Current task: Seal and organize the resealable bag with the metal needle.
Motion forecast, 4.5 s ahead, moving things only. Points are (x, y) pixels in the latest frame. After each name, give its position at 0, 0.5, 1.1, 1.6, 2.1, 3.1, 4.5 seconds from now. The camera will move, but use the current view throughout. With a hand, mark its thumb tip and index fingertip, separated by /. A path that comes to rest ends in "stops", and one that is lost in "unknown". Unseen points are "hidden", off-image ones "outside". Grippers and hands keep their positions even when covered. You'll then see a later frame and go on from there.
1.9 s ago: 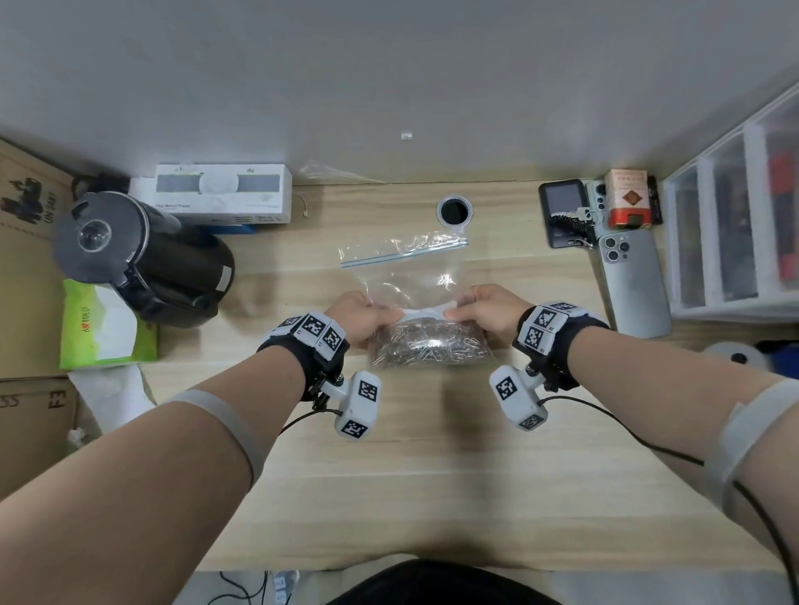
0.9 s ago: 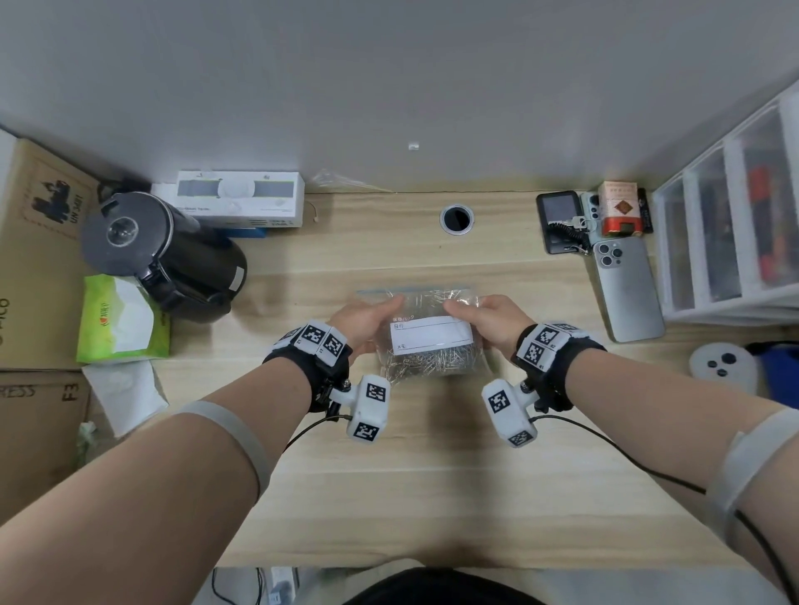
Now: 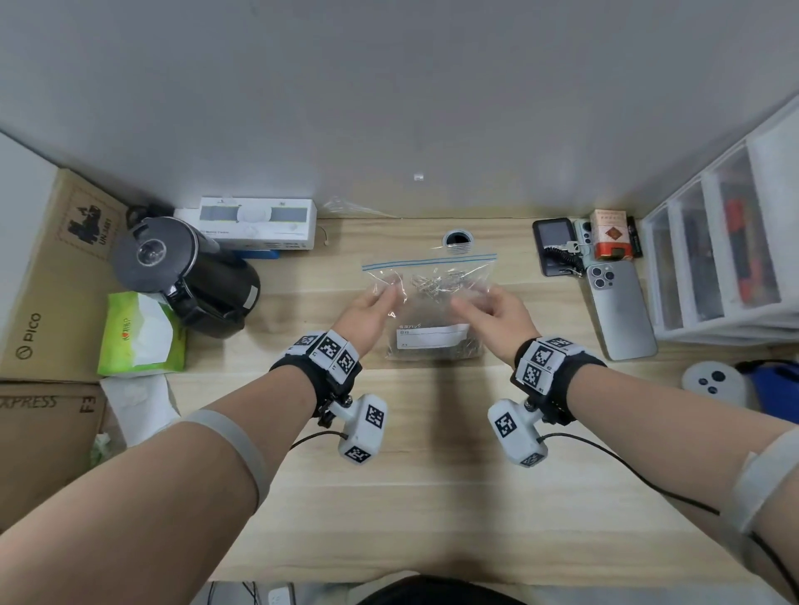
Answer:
clear resealable bag of metal needles: (431, 309) (426, 305) (426, 322) (429, 318) (431, 330) (429, 336) (423, 338)
left hand: (394, 286)/(405, 284) (393, 296)/(400, 284) (383, 307)/(378, 276) (418, 328)/(409, 282) (422, 355)/(402, 292) (422, 326)/(383, 300) (421, 362)/(385, 299)
right hand: (451, 298)/(461, 286) (456, 292)/(462, 284) (464, 307)/(479, 277) (437, 322)/(442, 277) (440, 348)/(449, 290) (443, 310)/(449, 313) (445, 360)/(438, 293)

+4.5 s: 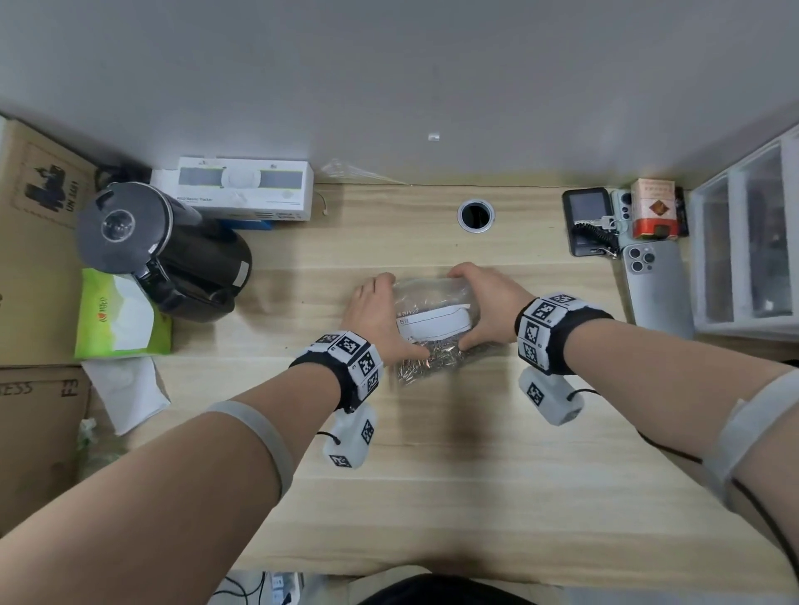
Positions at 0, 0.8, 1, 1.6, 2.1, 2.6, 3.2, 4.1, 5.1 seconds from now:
clear resealable bag of metal needles: (433, 326) (439, 310) (432, 308) (437, 331) (437, 325) stops
left hand: (430, 353)/(391, 280) (416, 318)/(396, 270) (423, 317)/(400, 269) (421, 317)/(401, 275) (454, 362)/(414, 277) (457, 359)/(412, 273) stops
right hand: (457, 351)/(451, 274) (434, 309)/(467, 239) (422, 304)/(438, 261) (415, 297)/(435, 275) (421, 303)/(428, 274) (419, 297)/(428, 269) stops

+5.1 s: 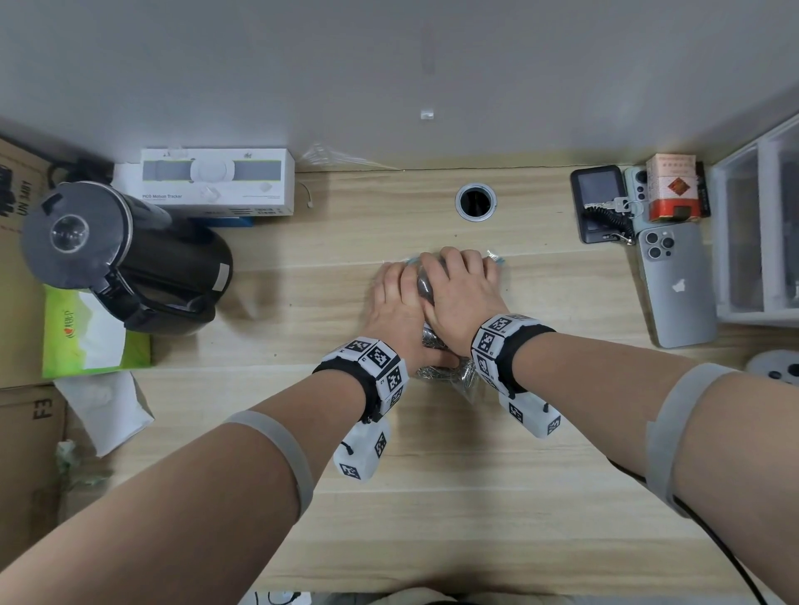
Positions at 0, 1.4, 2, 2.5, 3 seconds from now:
clear resealable bag of metal needles: (436, 323) (436, 320) (432, 321) (419, 311) (427, 327)
left hand: (459, 365)/(408, 266) (453, 367)/(403, 261) (405, 275)/(392, 288) (373, 267)/(371, 266) (405, 320)/(384, 292)
right hand: (418, 294)/(427, 262) (427, 294)/(450, 246) (471, 279)/(484, 290) (464, 275)/(454, 268) (465, 309)/(477, 312)

